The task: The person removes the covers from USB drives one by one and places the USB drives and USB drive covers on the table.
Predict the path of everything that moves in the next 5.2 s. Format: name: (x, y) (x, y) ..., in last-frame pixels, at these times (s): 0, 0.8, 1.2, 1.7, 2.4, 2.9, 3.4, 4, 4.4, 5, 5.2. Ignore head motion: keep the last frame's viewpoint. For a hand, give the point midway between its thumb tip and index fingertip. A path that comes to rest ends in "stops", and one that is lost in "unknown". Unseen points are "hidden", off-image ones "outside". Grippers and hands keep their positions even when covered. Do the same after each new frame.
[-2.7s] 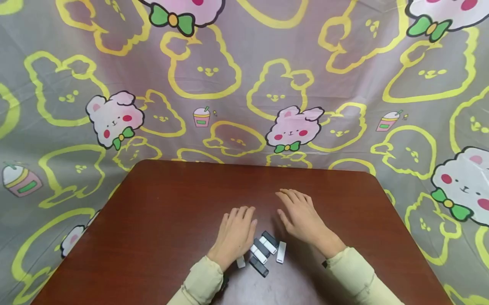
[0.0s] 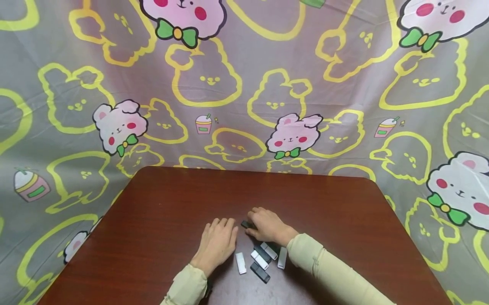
black USB drive: (246, 225) (250, 217) (253, 209) (257, 201) (259, 202) (258, 203) (259, 203) (262, 208) (260, 216) stops
left hand: (235, 226) (237, 226) (240, 225) (243, 222) (252, 213) (255, 209) (256, 209) (257, 211) (256, 219) stops
right hand: (248, 228) (251, 216) (251, 207) (253, 202) (256, 198) (257, 199) (260, 201) (257, 210) (260, 220) (261, 220) (264, 219)

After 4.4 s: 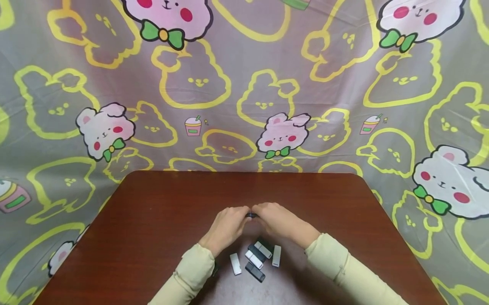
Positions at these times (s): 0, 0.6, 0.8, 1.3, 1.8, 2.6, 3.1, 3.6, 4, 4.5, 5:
black USB drive: (253, 215) (253, 216) (256, 216) (259, 214) (259, 216) (261, 213) (266, 211) (276, 202) (284, 194) (300, 193) (305, 200)
right hand: (253, 220) (253, 219) (257, 218) (257, 217) (256, 219) (258, 217) (261, 215) (270, 205) (282, 198) (299, 194) (305, 201)

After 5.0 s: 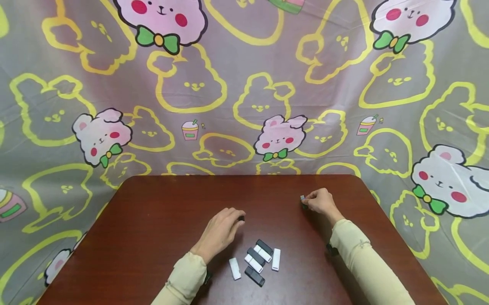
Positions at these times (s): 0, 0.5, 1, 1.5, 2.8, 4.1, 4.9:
black USB cap: (241, 219) (240, 220) (238, 217) (231, 207) (225, 202) stops
left hand: (244, 219) (242, 222) (239, 219) (231, 209) (226, 204) (224, 209) (227, 220)
right hand: (304, 203) (306, 207) (310, 202) (304, 196) (294, 213) (279, 225) (270, 259)

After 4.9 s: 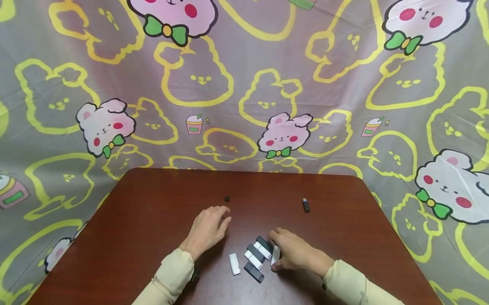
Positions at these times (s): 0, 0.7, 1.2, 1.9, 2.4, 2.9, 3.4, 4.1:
white USB drive: (275, 256) (281, 228) (278, 205) (271, 211) (266, 216) (267, 210) stops
white USB cap: hidden (284, 223) (281, 199) (273, 204) (268, 211) (266, 202) (267, 201) (264, 204)
left hand: (229, 217) (237, 217) (250, 213) (264, 207) (270, 207) (269, 205) (270, 204) (269, 210)
right hand: (270, 257) (277, 227) (277, 205) (268, 210) (261, 215) (265, 207) (264, 213) (265, 218)

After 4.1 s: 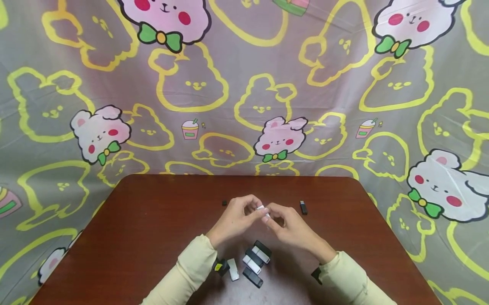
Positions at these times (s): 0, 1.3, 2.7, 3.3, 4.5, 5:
white USB drive: (266, 215) (268, 224) (296, 193) (300, 197) (296, 206) (297, 206)
white USB cap: (261, 208) (252, 202) (248, 212) (253, 219) (250, 218) (242, 209)
left hand: (266, 213) (255, 207) (248, 218) (252, 224) (250, 223) (247, 213)
right hand: (262, 222) (260, 221) (295, 195) (300, 199) (298, 208) (301, 208)

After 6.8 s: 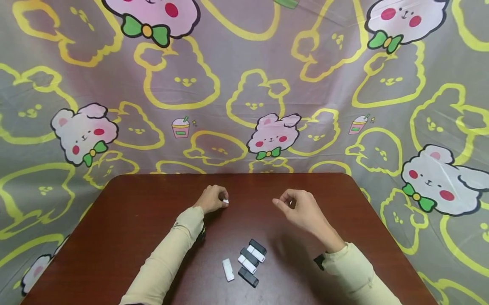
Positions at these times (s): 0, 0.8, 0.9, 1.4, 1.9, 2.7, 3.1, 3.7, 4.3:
black USB drive: (258, 247) (258, 247) (258, 247) (258, 247) (258, 247) (258, 246) (257, 245) (258, 237) (257, 206)
left hand: (228, 203) (226, 205) (226, 205) (221, 198) (212, 207) (213, 221) (215, 223) (223, 219) (245, 207)
right hand: (276, 205) (278, 207) (277, 207) (268, 209) (257, 230) (258, 248) (258, 247) (258, 235) (256, 208)

